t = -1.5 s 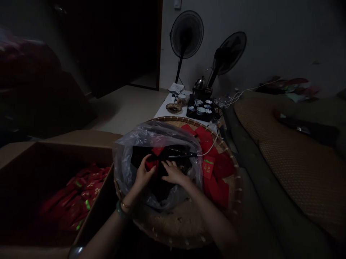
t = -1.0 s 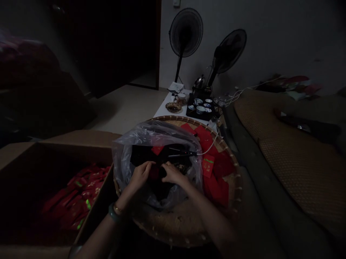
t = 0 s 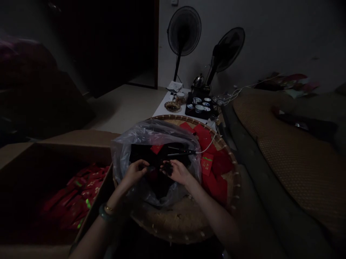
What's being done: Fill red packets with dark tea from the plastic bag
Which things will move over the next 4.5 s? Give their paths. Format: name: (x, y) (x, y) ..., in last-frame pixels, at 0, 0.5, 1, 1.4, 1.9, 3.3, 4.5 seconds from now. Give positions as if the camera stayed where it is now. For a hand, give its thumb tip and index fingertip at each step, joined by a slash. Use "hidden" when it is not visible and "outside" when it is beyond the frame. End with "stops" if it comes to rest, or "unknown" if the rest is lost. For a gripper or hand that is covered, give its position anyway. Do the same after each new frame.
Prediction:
handful of dark tea: (168, 168) (172, 161) (167, 162) (164, 166) hidden hidden hidden
left hand: (147, 168)/(149, 165) (151, 166)/(154, 164) (157, 167)/(160, 161) (157, 166)/(159, 161) (157, 167)/(159, 161) (156, 167)/(159, 166) (154, 168)/(156, 164)
right hand: (171, 161)/(166, 162) (171, 170)/(171, 157) (168, 170)/(165, 156) (166, 172)/(159, 162) (167, 172)/(159, 169) (164, 173)/(159, 164) (166, 174)/(161, 172)

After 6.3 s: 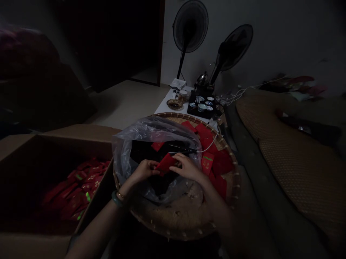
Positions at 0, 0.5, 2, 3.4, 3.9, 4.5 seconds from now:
red tea packet: (165, 164) (168, 169) (171, 166) (168, 161) (181, 159) (183, 163)
left hand: (160, 173)/(163, 168) (166, 172)/(168, 171) (173, 168)/(172, 165) (172, 164)/(169, 160) (184, 162)/(179, 159) (177, 162)/(181, 160)
right hand: (171, 167)/(170, 161) (168, 169)/(169, 167) (171, 159)/(171, 157) (179, 151)/(178, 142) (181, 154)/(178, 148) (181, 152)/(179, 148)

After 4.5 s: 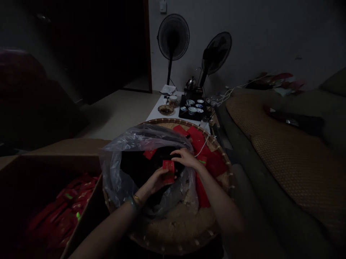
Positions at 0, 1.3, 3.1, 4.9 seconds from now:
red tea packet: (168, 171) (165, 169) (72, 187) hidden
left hand: (168, 170)/(173, 167) (168, 166)/(170, 166) (141, 160)/(143, 156) (137, 162)/(136, 156)
right hand: (172, 159)/(170, 154) (173, 158)/(171, 152) (138, 158)/(135, 146) (152, 159)/(146, 152)

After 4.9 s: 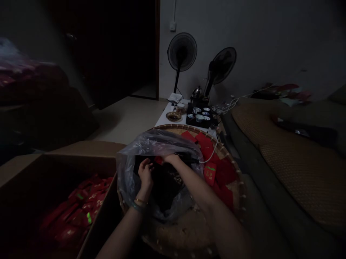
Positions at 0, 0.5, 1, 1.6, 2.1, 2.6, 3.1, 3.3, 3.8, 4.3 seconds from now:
red tea packet: (159, 160) (159, 159) (168, 183) (168, 181) (171, 187) (168, 188) (152, 181) (151, 180) (151, 182) (152, 184)
handful of dark tea: hidden hidden hidden hidden hidden hidden hidden hidden (161, 178) (168, 176)
left hand: (149, 165)/(148, 159) (157, 162)/(151, 154) (166, 176)/(165, 174) (166, 185)/(166, 180) (163, 189)/(166, 181) (167, 192)/(171, 183) (155, 185)/(152, 176) (154, 185)/(148, 171) (154, 184)/(153, 174) (149, 181)/(152, 177)
right hand: (162, 163)/(156, 156) (165, 159)/(163, 158) (172, 174)/(168, 164) (173, 177)/(173, 178) (172, 185)/(168, 187) (167, 185)/(162, 188) (167, 189)/(163, 169) (163, 187)/(156, 173) (162, 182)/(159, 179) (172, 167)/(166, 169)

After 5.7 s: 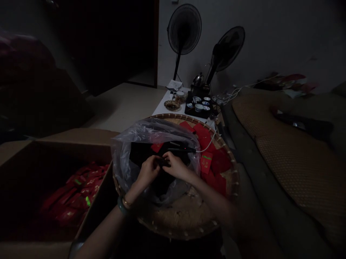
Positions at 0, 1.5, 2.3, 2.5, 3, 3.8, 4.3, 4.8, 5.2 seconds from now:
red tea packet: (158, 169) (157, 170) (154, 169) (155, 168) (163, 166) (164, 166) (167, 167) (168, 170) (170, 167)
left hand: (157, 166)/(160, 159) (153, 165)/(158, 162) (149, 165)/(154, 152) (151, 161)/(151, 151) (165, 176)/(165, 175) (167, 173)/(167, 166) (166, 167)/(169, 164) (169, 165)/(172, 165) (170, 161)/(171, 162)
right hand: (165, 168)/(162, 158) (161, 167)/(160, 160) (158, 171)/(156, 167) (158, 167)/(157, 166) (166, 158)/(167, 160) (170, 162)/(169, 160) (170, 163)/(169, 161) (170, 163)/(170, 165) (172, 158)/(174, 149)

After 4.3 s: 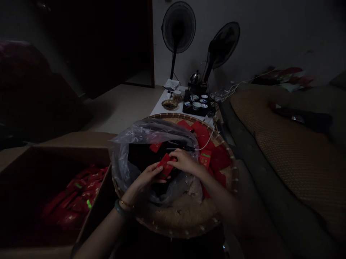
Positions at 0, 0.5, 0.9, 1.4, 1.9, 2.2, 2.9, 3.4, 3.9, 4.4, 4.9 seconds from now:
red tea packet: (165, 167) (167, 170) (168, 167) (166, 170) (165, 172) (165, 168) (163, 162) (174, 160) stops
left hand: (164, 167)/(167, 163) (167, 165)/(170, 164) (168, 161)/(169, 162) (169, 160)/(167, 162) (172, 169)/(171, 167) (172, 169)/(170, 166) (169, 163)/(167, 160) (182, 161)/(178, 159) (181, 161)/(177, 159) stops
right hand: (168, 162)/(167, 160) (168, 163)/(169, 165) (170, 157)/(172, 149) (169, 161)/(171, 162) (168, 162)/(169, 163) (168, 160)/(169, 159) (178, 152)/(176, 142) (178, 155)/(176, 148) (177, 154)/(176, 149) (180, 153)/(178, 145) (178, 155)/(176, 148)

